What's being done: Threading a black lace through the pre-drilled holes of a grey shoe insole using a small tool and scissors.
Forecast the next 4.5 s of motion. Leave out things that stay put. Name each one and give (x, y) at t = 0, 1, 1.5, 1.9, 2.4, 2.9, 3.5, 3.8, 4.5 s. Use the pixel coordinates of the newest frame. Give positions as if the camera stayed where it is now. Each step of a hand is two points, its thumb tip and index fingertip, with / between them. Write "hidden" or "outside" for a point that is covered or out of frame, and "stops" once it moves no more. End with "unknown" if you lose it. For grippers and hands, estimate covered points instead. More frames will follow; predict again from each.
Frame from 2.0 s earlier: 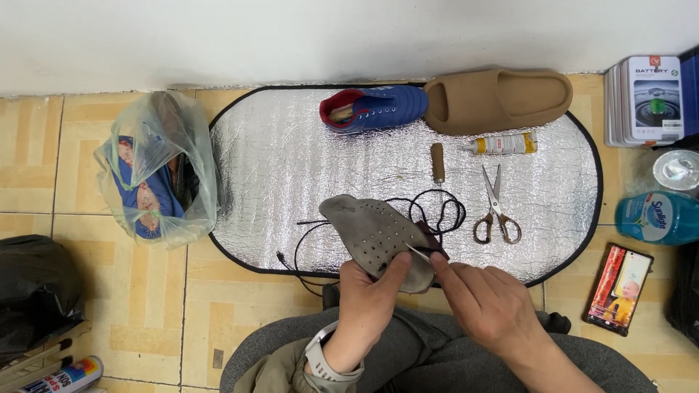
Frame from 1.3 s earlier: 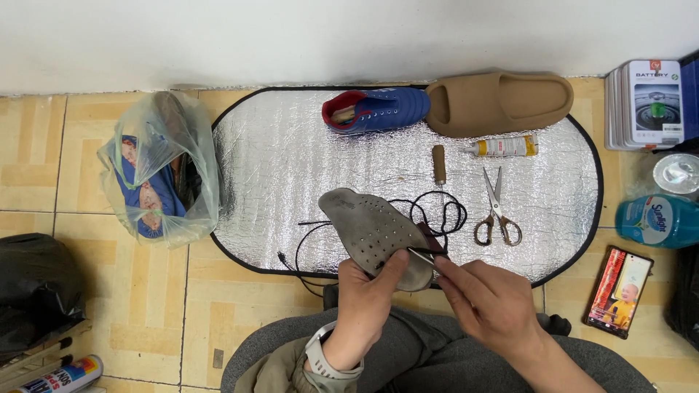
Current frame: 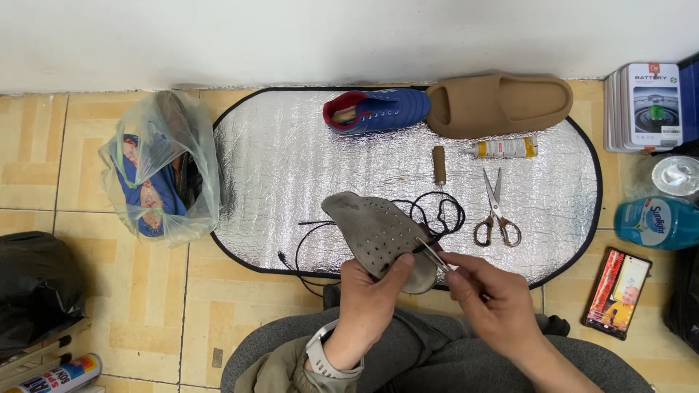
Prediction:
grey perforated insole: (378, 236) (387, 228) (411, 257) (402, 272) (392, 263) (338, 258) (310, 241) (315, 240) (317, 238)
metal tweezers: (436, 258) (434, 261) (457, 291) (444, 275) (476, 231) (473, 225) (402, 235) (403, 236) (399, 240)
left hand: (405, 261)/(409, 271) (414, 266)/(418, 257) (393, 263)/(382, 204) (396, 265)/(390, 257) (379, 244)/(379, 226) (316, 233)/(312, 230) (286, 223)/(282, 224) (290, 223)/(285, 222) (294, 222)/(289, 219)
right hand: (450, 282)/(442, 255) (454, 284)/(439, 259) (460, 280)/(433, 272) (464, 277)/(438, 273) (495, 238)/(471, 234) (481, 230)/(479, 229) (412, 233)/(411, 234) stops

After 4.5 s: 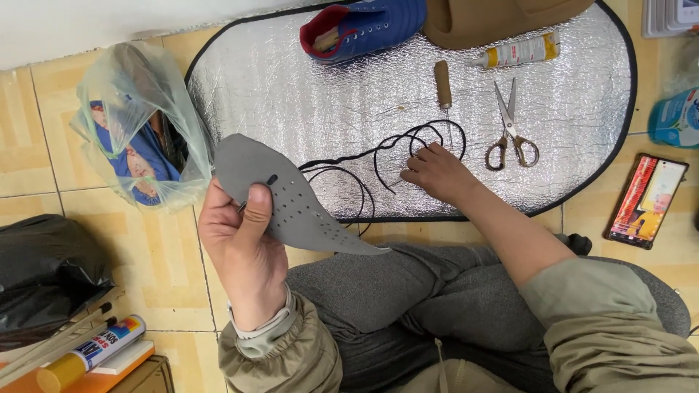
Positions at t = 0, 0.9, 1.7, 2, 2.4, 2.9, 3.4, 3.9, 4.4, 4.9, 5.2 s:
grey perforated insole: (284, 201) (285, 201) (271, 198) (249, 199) (245, 203) (247, 202) (244, 204) (246, 203) (248, 204) (266, 202) (288, 179)
metal tweezers: (398, 182) (393, 190) hidden hidden hidden hidden hidden hidden hidden (387, 201) (410, 198)
black shoelace: (408, 143) (408, 143) (408, 143) (408, 143) (408, 143) (408, 143) (408, 143) (408, 143) (402, 149) (398, 157) (376, 233)
left hand: (251, 188)/(249, 184) (254, 188)/(251, 184) (236, 187)/(236, 185) (209, 189)/(209, 187) (204, 191)/(205, 189) (206, 193)/(208, 192) (203, 195)/(206, 193) (205, 197)/(207, 195) (208, 197)/(210, 195) (227, 195)/(235, 188) (253, 187)/(263, 156)
right hand: (410, 169)/(410, 175) (407, 181)/(405, 186) (402, 185)/(400, 185) (396, 179)/(396, 180) (386, 180)/(388, 185) (389, 178)/(392, 185) (405, 175)/(405, 180) (407, 173)/(407, 180) (399, 179)/(401, 184) (415, 189)/(411, 195) (507, 243)/(502, 255)

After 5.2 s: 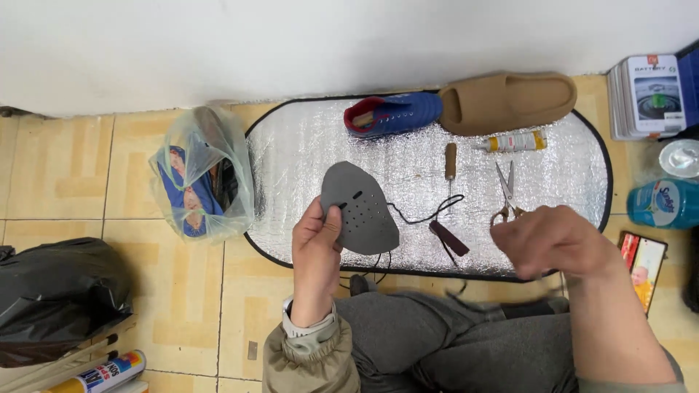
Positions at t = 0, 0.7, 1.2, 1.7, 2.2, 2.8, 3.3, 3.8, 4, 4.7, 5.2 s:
grey perforated insole: (360, 210) (397, 219) (408, 232) (411, 237) (412, 262) (406, 288) (404, 278) (418, 274) (411, 282) (402, 278) (409, 285)
metal tweezers: (447, 243) (538, 223) (522, 216) (512, 221) (484, 253) (478, 289) (475, 280) (477, 266) (496, 277) (465, 277) (454, 279)
black shoelace: (442, 235) (484, 257) (478, 258) (478, 253) (460, 260) (449, 274) (449, 274) (455, 261) (454, 273) (451, 276) (447, 283)
left hand: (335, 212)/(344, 191) (354, 216)/(372, 202) (360, 212)/(377, 203) (380, 225)/(386, 211) (404, 254)/(402, 234) (405, 254)/(421, 252) (404, 239)/(414, 251) (402, 235)/(429, 247) (391, 239)/(423, 245) (409, 257)/(413, 258) (415, 255)/(421, 269)
right hand: (533, 267)/(529, 275) (536, 237)/(524, 229) (523, 235)/(514, 228) (522, 232)/(513, 220) (505, 257)/(493, 251) (499, 283)/(489, 285) (498, 274)/(488, 275) (507, 265)/(493, 266) (521, 272)/(511, 275) (490, 272)/(478, 276) (480, 274)/(469, 280)

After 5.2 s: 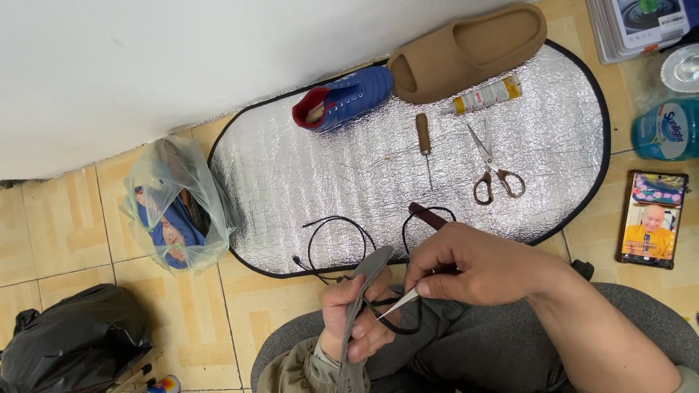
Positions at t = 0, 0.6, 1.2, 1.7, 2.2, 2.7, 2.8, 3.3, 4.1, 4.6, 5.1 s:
grey perforated insole: (354, 317) (356, 318) (373, 313) (371, 290) (362, 288) (366, 281) (372, 285) (379, 292) (379, 286) stops
metal tweezers: (400, 302) (404, 303) (410, 293) (431, 256) (396, 270) (391, 269) (395, 268) (398, 255) (397, 262) (403, 265) (398, 270)
black shoelace: (400, 301) (403, 305) (407, 304) (410, 276) (396, 253) (402, 250) (400, 251) (386, 249) (386, 256) (392, 260) (390, 270)
left hand: (358, 280)/(364, 296) (360, 282)/(368, 298) (373, 286)/(385, 290) (358, 277)/(366, 269) (356, 281)/(365, 276) (359, 279)/(371, 283) (367, 283)/(370, 301) (371, 277)/(373, 292) (371, 276)/(375, 291) (379, 279)/(378, 307) (375, 272)/(381, 287)
right hand: (427, 292)/(416, 300) (431, 293)/(419, 299) (428, 288)/(428, 297) (457, 262)/(438, 256) (426, 280)/(405, 264) (421, 267)/(406, 265) (425, 265)/(410, 265) (424, 265)/(409, 255) (419, 266)/(411, 265) (416, 266)/(427, 275) (420, 272)/(417, 272)

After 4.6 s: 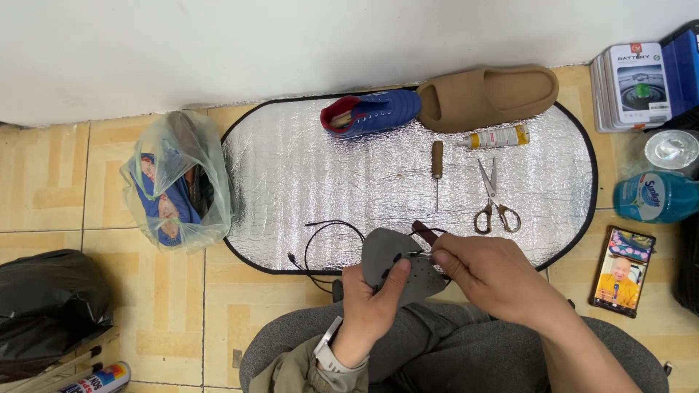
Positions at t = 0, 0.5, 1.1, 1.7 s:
grey perforated insole: (404, 269) (402, 273) (378, 266) (330, 257)
metal tweezers: (424, 255) (420, 258) (419, 252) (410, 254)
black shoelace: (415, 249) (412, 258) (496, 235) (477, 265)
left hand: (402, 264)/(396, 290) (397, 257)/(400, 274) (368, 255)/(370, 253) (331, 250)/(334, 246)
right hand: (438, 257)/(443, 268) (441, 262)/(438, 261) (442, 257)/(440, 265) (432, 272)/(423, 263)

